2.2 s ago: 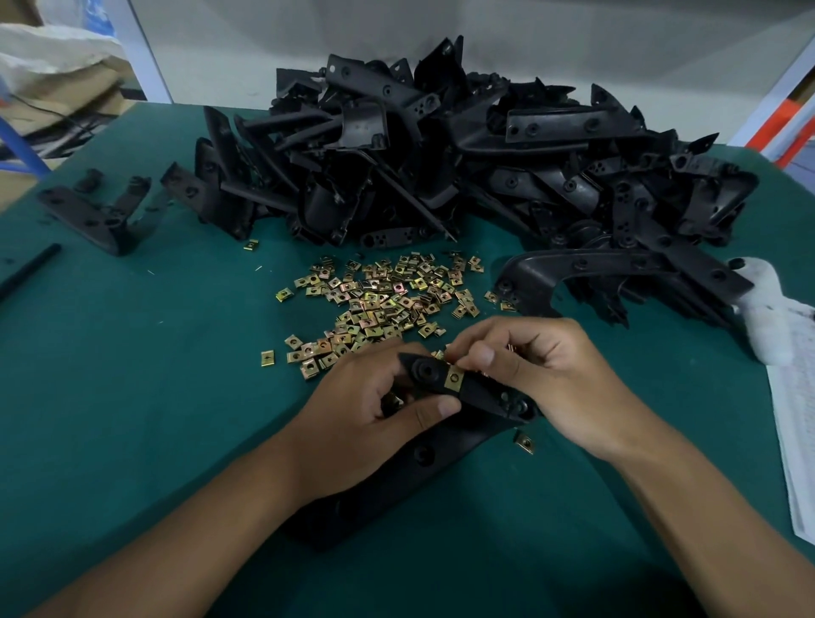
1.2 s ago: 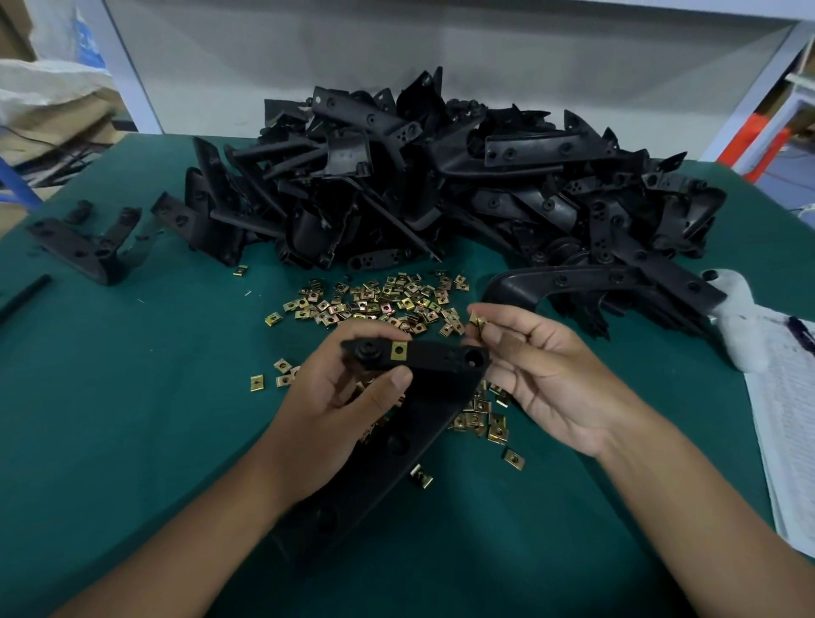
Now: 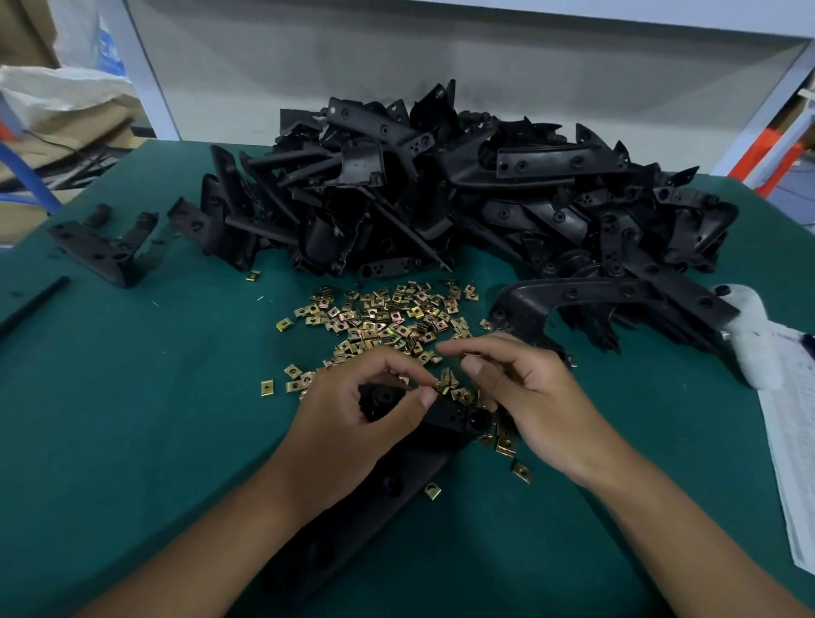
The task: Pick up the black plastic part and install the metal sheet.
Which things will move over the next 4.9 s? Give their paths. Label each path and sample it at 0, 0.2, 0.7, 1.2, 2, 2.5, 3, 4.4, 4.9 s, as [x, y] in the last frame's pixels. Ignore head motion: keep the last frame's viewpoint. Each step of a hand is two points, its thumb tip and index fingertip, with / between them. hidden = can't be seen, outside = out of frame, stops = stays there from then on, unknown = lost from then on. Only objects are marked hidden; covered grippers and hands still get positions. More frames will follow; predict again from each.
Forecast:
black plastic bracket: [395, 478] [395, 479] [396, 470] [398, 473] [393, 465] [401, 458] [479, 503] hidden hidden
brass metal clip: [415, 400] [413, 402] [407, 394] [408, 396] [401, 388] [396, 375] [462, 401] hidden hidden
brass metal clip: [477, 355] [462, 360] [458, 370] [460, 386] [456, 388] [451, 380] [532, 405] hidden hidden
left hand: [432, 387]/[433, 380] [454, 418]/[432, 375] [450, 427]/[423, 382] [451, 431]/[426, 383] [446, 415]/[419, 375] [443, 400]/[413, 364] [503, 442]/[472, 386] [729, 431]/[710, 453] [374, 318]/[377, 314]
right hand: [465, 357]/[437, 345] [466, 359]/[452, 337] [466, 368]/[455, 361] [466, 379]/[457, 379] [470, 381]/[454, 380] [447, 411]/[451, 370] [527, 433]/[526, 383] unknown

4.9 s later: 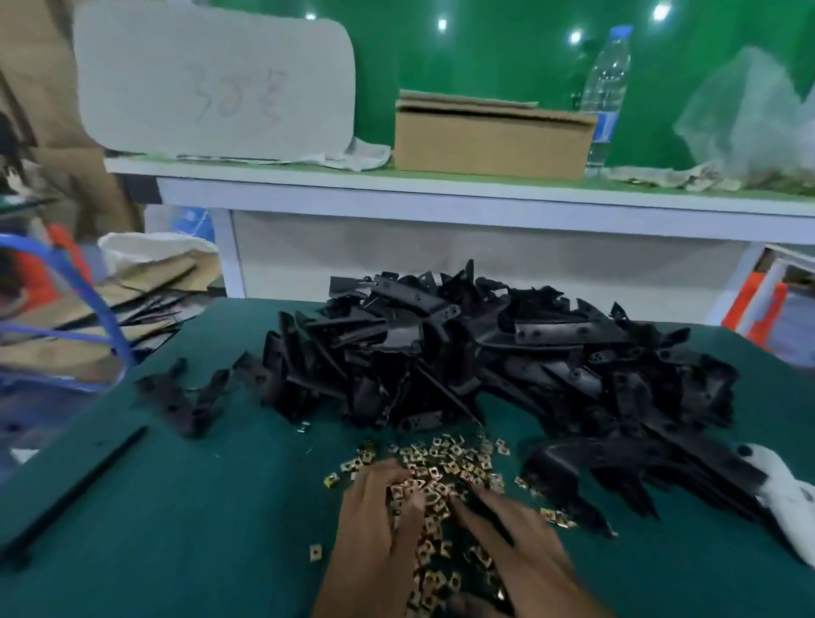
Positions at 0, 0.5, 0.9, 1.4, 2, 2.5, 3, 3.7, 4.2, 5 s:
black plastic bracket: [367, 398] [365, 394] [376, 387] [408, 526] [449, 591] [462, 607] outside outside stops
brass metal clip: hidden hidden hidden hidden [531, 483] [511, 509] [501, 533] [487, 535] stops
left hand: [423, 484]/[421, 474] [400, 420]/[373, 384] [338, 380]/[335, 372] [396, 479]/[402, 495] [477, 572]/[457, 540] [473, 553]/[478, 506] [482, 566]/[479, 527] [477, 555]/[478, 522] stops
right hand: outside/[437, 506] [442, 583]/[461, 567] [478, 539]/[495, 555] [509, 531]/[506, 517] [535, 489]/[532, 487] [514, 512]/[491, 498] [501, 511]/[499, 537] [497, 532]/[480, 521] [501, 527]/[477, 516] [499, 521]/[477, 509]

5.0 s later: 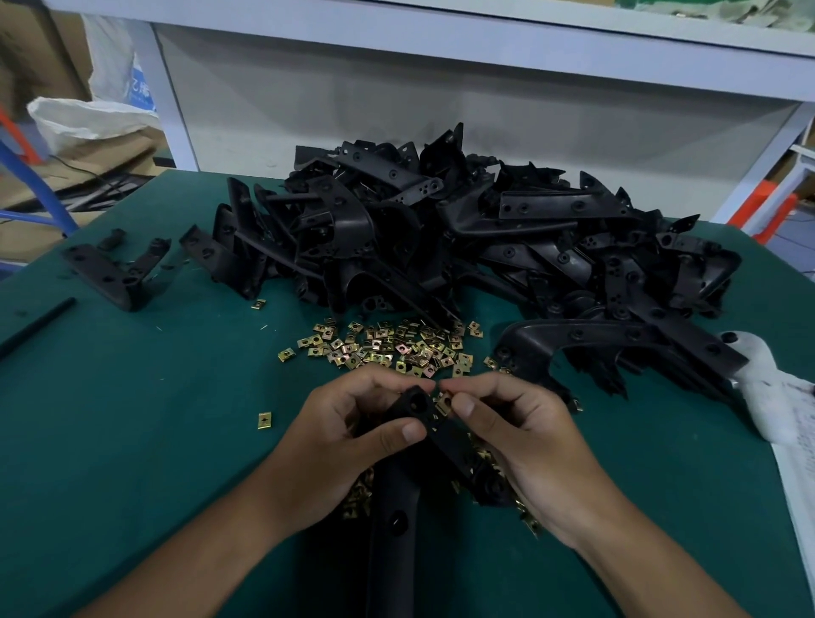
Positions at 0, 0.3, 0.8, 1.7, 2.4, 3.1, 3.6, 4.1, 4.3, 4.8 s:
black plastic bracket: [397, 491] [398, 492] [391, 479] [395, 462] [366, 515] [361, 509] [363, 497] [367, 487] stops
brass metal clip: [442, 403] [441, 406] [422, 407] [409, 385] [394, 423] [378, 409] [375, 402] hidden hidden hidden
brass metal clip: hidden hidden hidden hidden hidden [440, 404] [476, 386] [436, 415] [423, 428] [425, 439]
left hand: [423, 422]/[433, 385] [425, 424]/[434, 385] [420, 412]/[416, 378] [402, 393]/[404, 369] [452, 450]/[437, 428] [421, 409]/[419, 416] [415, 397]/[408, 405] [397, 394]/[401, 396] [399, 389]/[406, 388] [390, 382]/[398, 380]
right hand: [457, 389]/[437, 380] [454, 400]/[435, 389] [462, 400]/[420, 379] [492, 380]/[467, 366] [440, 410]/[445, 398] [449, 410]/[445, 399] [483, 376]/[464, 395] [442, 412]/[433, 407] [429, 422]/[423, 415] [433, 433]/[422, 424]

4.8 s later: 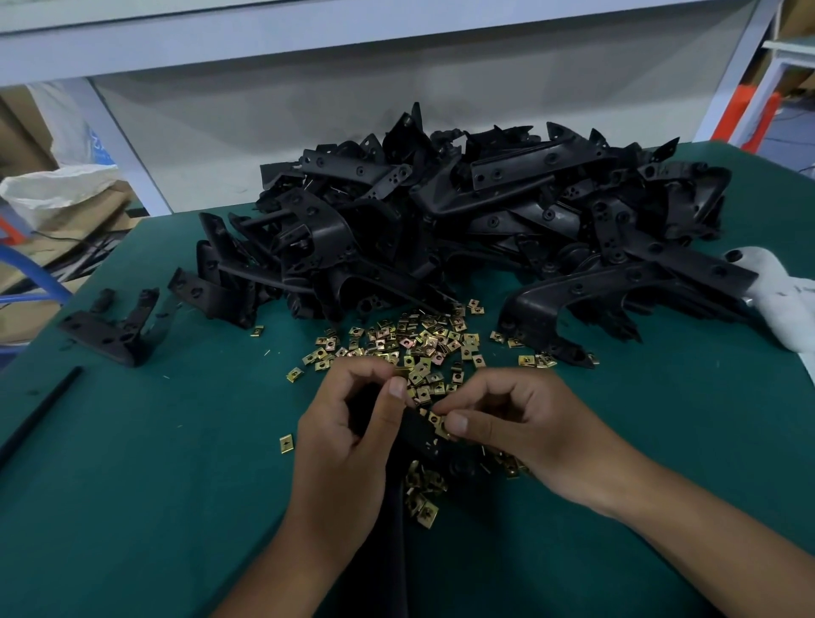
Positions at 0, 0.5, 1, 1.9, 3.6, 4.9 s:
black plastic bracket: [393, 491] [392, 491] [377, 496] [414, 496] hidden hidden
brass metal clip: [443, 428] [442, 433] [429, 443] [436, 402] hidden hidden
left hand: [396, 380]/[404, 376] [397, 383]/[399, 379] [400, 381]/[406, 394] [378, 376]/[384, 374] unknown
right hand: [450, 421]/[438, 414] [448, 423]/[433, 416] [443, 433]/[426, 420] [437, 431]/[434, 385] unknown

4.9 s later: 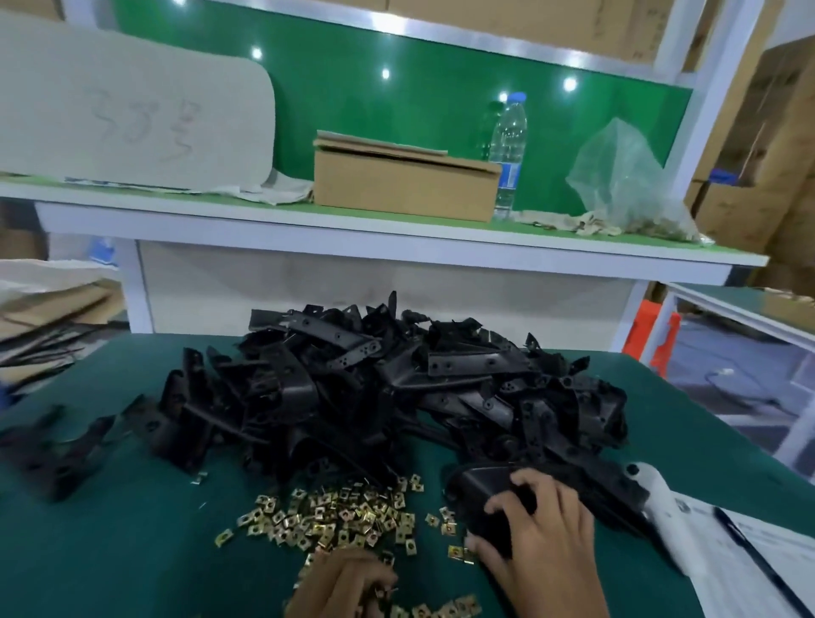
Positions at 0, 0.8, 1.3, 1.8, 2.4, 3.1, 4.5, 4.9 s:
black plastic bracket: [503, 484] [511, 440] [402, 530] [373, 617] outside outside outside outside
brass metal clip: hidden hidden hidden hidden hidden [463, 518] [438, 553] [421, 580]
right hand: [466, 576]/[489, 537] [483, 501]/[495, 487] [481, 508]/[444, 554] [433, 562]/[408, 565] [426, 594]/[411, 580] [465, 528]/[443, 502] [440, 552]/[432, 538] [426, 572]/[418, 574]

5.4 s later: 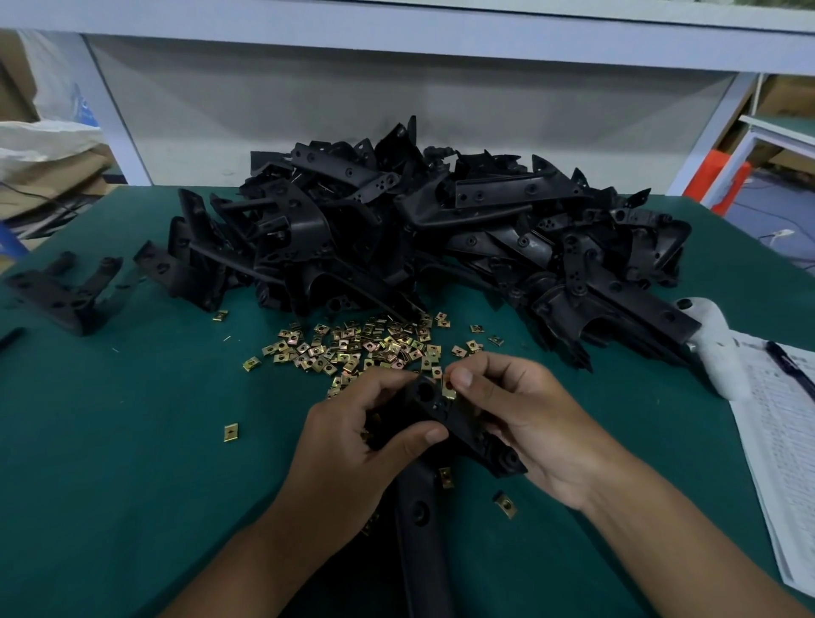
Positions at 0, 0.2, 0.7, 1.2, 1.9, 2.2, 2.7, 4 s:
black plastic bracket: [418, 487] [418, 488] [420, 488] [426, 501] [429, 473] [427, 464] [429, 473] [421, 465]
brass metal clip: [450, 390] [449, 392] [443, 390] [444, 413] [423, 393] [418, 386] [425, 393] [417, 385]
brass metal clip: hidden hidden hidden hidden [478, 380] [478, 368] [473, 375] [465, 401]
left hand: [440, 422]/[429, 378] [440, 421]/[430, 387] [441, 419]/[425, 385] [452, 439]/[443, 368] [428, 411]/[425, 377] [424, 408]/[421, 372] [429, 415]/[425, 374] [426, 403]/[418, 369]
right hand: [451, 374]/[444, 381] [450, 378]/[448, 387] [449, 375]/[462, 396] [441, 400]/[455, 408] [477, 386]/[452, 347] [482, 366]/[462, 347] [467, 385]/[459, 354] [471, 373]/[461, 362]

